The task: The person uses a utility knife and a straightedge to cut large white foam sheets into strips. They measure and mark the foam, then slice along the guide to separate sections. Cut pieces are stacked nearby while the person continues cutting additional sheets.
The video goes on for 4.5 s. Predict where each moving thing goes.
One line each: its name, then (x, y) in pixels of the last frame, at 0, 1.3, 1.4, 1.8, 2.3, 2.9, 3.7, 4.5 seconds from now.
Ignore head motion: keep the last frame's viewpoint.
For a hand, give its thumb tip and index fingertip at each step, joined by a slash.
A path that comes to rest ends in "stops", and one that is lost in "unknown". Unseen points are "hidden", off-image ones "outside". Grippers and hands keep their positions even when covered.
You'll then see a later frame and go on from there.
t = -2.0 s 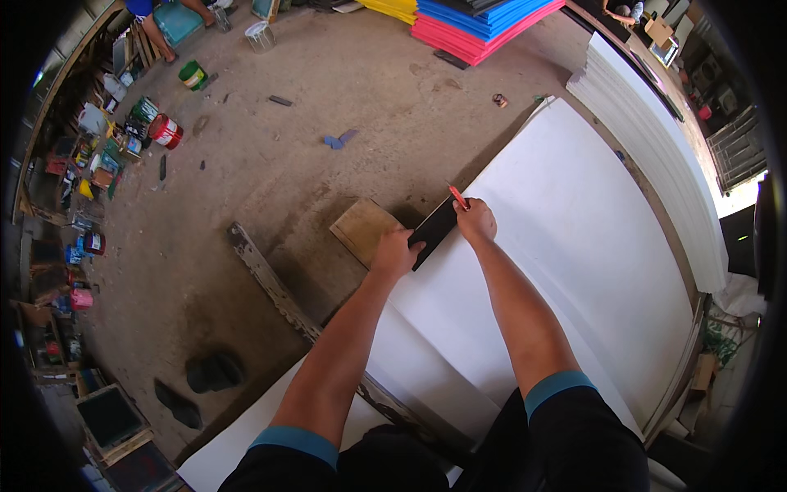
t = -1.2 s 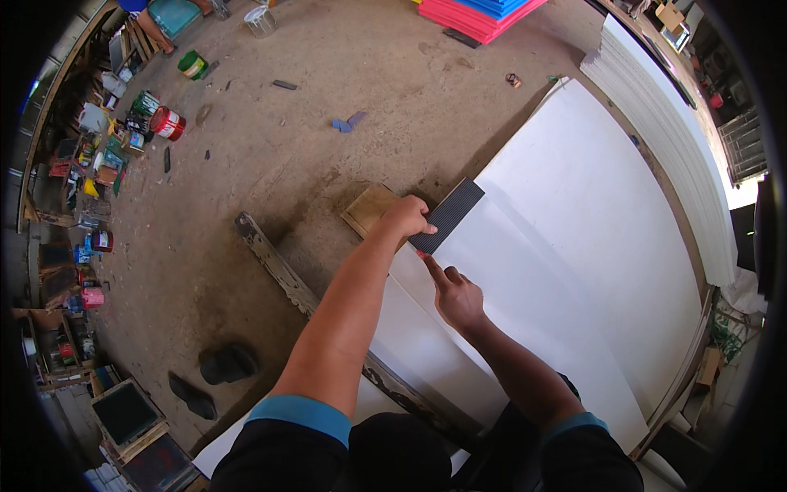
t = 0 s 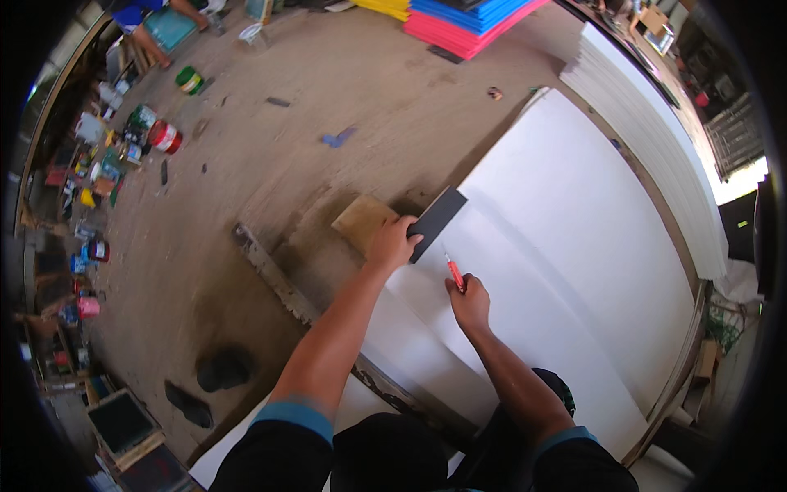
red utility knife: (455, 273) (488, 267) (485, 266) (486, 301) (526, 387) (545, 388) (629, 363) hidden
black rectangular template: (437, 221) (530, 193) stops
long white foam sheet: (498, 332) (544, 351) (547, 354) (545, 361) (547, 358) (560, 364) (619, 393) (710, 382)
left hand: (421, 241)/(415, 222) (466, 298)/(458, 255) (462, 297)/(455, 253) (450, 285)/(451, 245) (480, 390)/(455, 369) (521, 373)/(509, 373) (584, 418)/(591, 395) (682, 321)/(669, 290)
right hand: (449, 280)/(456, 278) (484, 277)/(493, 282) (480, 277)/(489, 282) (492, 318)/(498, 313) (522, 402)/(535, 390) (543, 394)/(550, 392) (635, 370)/(653, 353) unknown

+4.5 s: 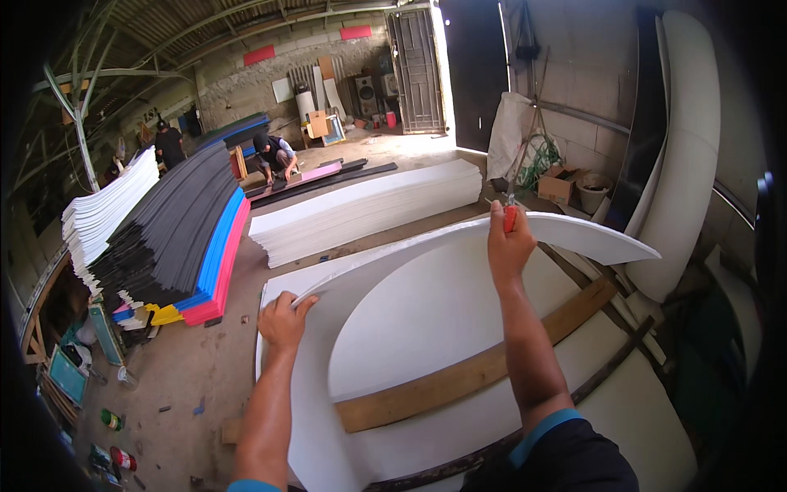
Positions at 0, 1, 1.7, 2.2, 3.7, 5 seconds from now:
red utility knife: (510, 215) (490, 334) (489, 363) (505, 356) (512, 446) (494, 376)
long white foam sheet: (400, 256) (451, 392) (461, 400) (430, 413) stops
long worn metal straightedge: (492, 453) (492, 453) (492, 453) (492, 453) (478, 462) (418, 413)
left hand: (316, 298)/(293, 305) (407, 371)/(389, 374) (409, 376)/(403, 374) (417, 401)/(389, 378) (423, 486)/(426, 473) (397, 430)/(388, 406)
right hand: (496, 204)/(503, 215) (484, 343)/(495, 329) (483, 369)/(496, 350) (499, 361)/(509, 341) (511, 450)/(514, 437) (496, 384)/(493, 368)

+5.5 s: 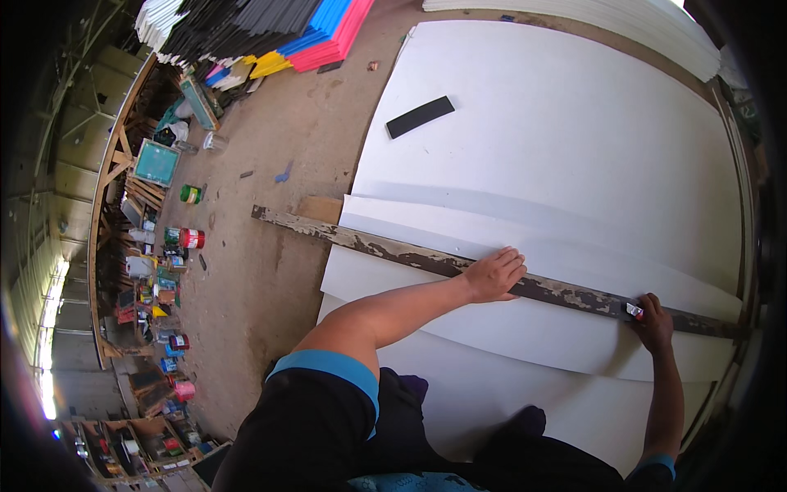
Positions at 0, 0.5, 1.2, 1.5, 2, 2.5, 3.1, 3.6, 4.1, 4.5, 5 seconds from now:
red utility knife: (635, 311) (635, 315) (647, 316) (645, 317) (645, 320) (648, 317) (637, 308) (607, 294) (607, 303) (620, 303) (595, 290)
long worn metal straightedge: (498, 279) (493, 281) (596, 305) (597, 306) (591, 308) (597, 306) (582, 303) (580, 307) (584, 318) (544, 306) (476, 293)
left hand: (514, 297)/(521, 268) (513, 303)/(523, 270) (490, 295)/(501, 260) (485, 296)/(499, 260) unknown
right hand: (632, 328)/(642, 299) (631, 327)/(641, 304) (644, 326)/(654, 308) (644, 326)/(654, 308) (642, 329)/(654, 309) (644, 327)/(655, 309) (635, 317)/(646, 295) (612, 299)/(621, 288) (614, 306)/(621, 295) (620, 302)/(625, 299) (596, 295)/(602, 276)

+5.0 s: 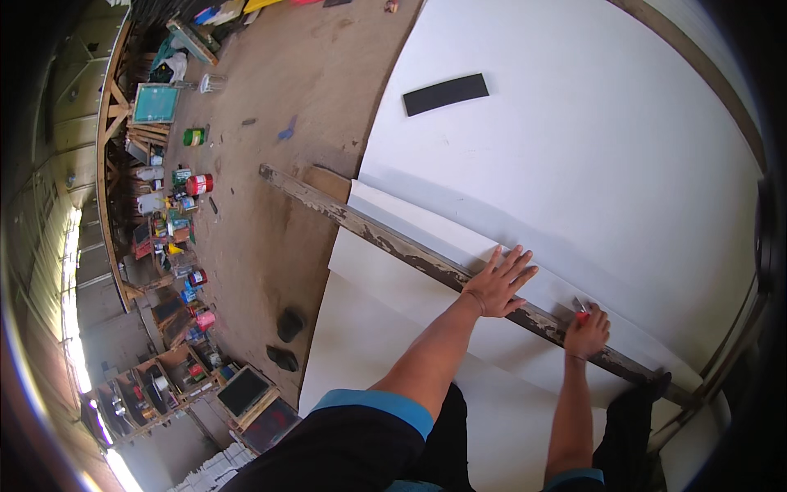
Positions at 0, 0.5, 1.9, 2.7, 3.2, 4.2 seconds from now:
red utility knife: (582, 314) (572, 301) (362, 210) (461, 267) (563, 327) (596, 339)
long worn metal straightedge: (473, 287) (473, 277) (470, 264) (465, 274) (486, 300) (539, 343)
left hand: (524, 301)/(534, 265) (358, 205)/(333, 212) (327, 199)/(332, 214) (318, 196)/(327, 215) (305, 193)/(314, 207) (556, 283)/(543, 256)
right hand: (581, 318)/(593, 305) (571, 305)/(584, 295) (378, 225)/(364, 205) (484, 292)/(467, 264) (584, 352)/(567, 324) (606, 355)/(606, 341)

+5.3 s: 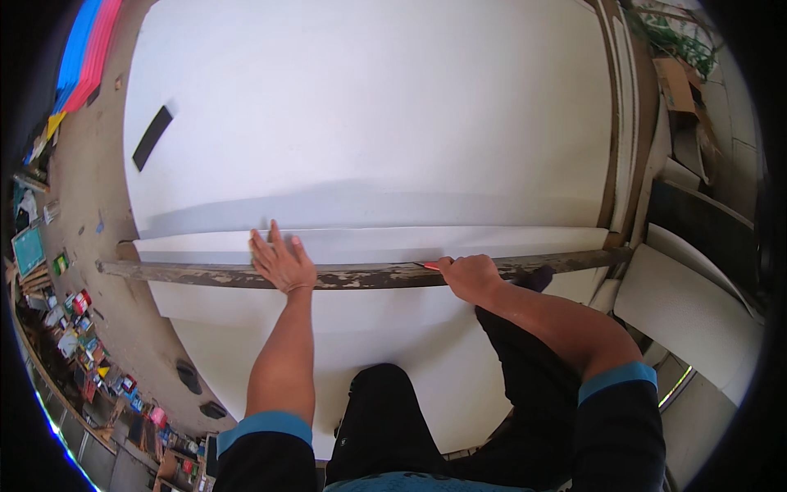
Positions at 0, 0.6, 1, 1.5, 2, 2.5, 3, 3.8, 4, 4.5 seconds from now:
red utility knife: (432, 266) (532, 263) (571, 259) (618, 256) (523, 231) (409, 250) (411, 252) (430, 260) (423, 202) (299, 222)
long worn metal straightedge: (357, 277) (357, 277) (357, 277) (357, 277) (357, 277) (357, 277) (346, 273) (340, 218) (327, 156) (272, 129)
left hand: (293, 237)/(272, 222) (280, 236)/(260, 222) (269, 238)/(251, 223) (263, 238)/(246, 222) (292, 232)/(271, 218) (302, 234)/(280, 219) (312, 235)/(285, 219) (269, 258)/(263, 233) (251, 203)/(243, 176) (212, 210)/(194, 193)
right hand: (454, 276)/(457, 267) (551, 270)/(550, 263) (585, 265)/(573, 258) (629, 262)/(627, 258) (526, 235)/(534, 232) (422, 256)/(424, 245) (425, 257)/(426, 249) (442, 254)/(441, 232) (436, 199)/(435, 177) (304, 223)/(297, 200)

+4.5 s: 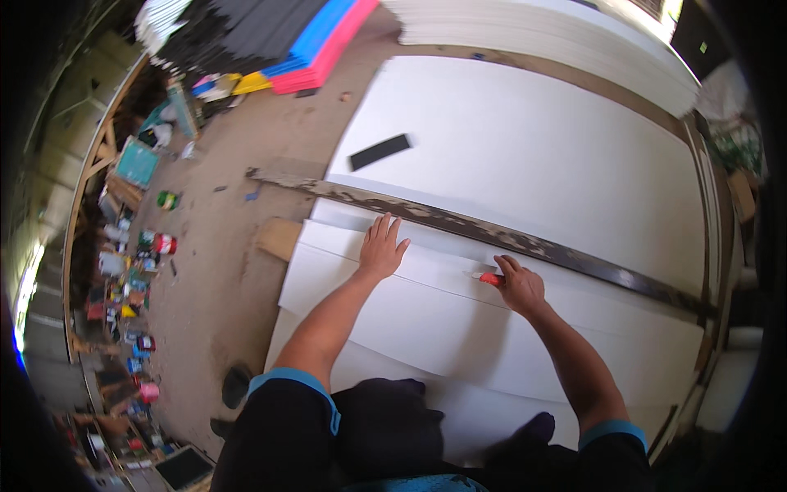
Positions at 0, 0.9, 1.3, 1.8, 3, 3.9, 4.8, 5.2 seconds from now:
red utility knife: (489, 279) (422, 225) (304, 251) (302, 248) (469, 304) (509, 318) (488, 317) (490, 321)
long white foam sheet: (461, 314) (389, 299) (381, 314) (376, 315) (477, 329) (490, 333) stops
left hand: (403, 241)/(392, 219) (296, 247)/(300, 248) (292, 249)/(293, 249) (292, 251)/(292, 250) (424, 309)/(415, 295) (393, 302)/(384, 290) (450, 330)/(427, 312) (455, 324)/(426, 313)
right hand: (494, 281)/(496, 259) (424, 241)/(428, 229) (322, 264)/(310, 244) (330, 264)/(313, 243) (494, 319)/(480, 303) (531, 330)/(518, 315) (514, 331)/(495, 313) (513, 334)/(499, 316)

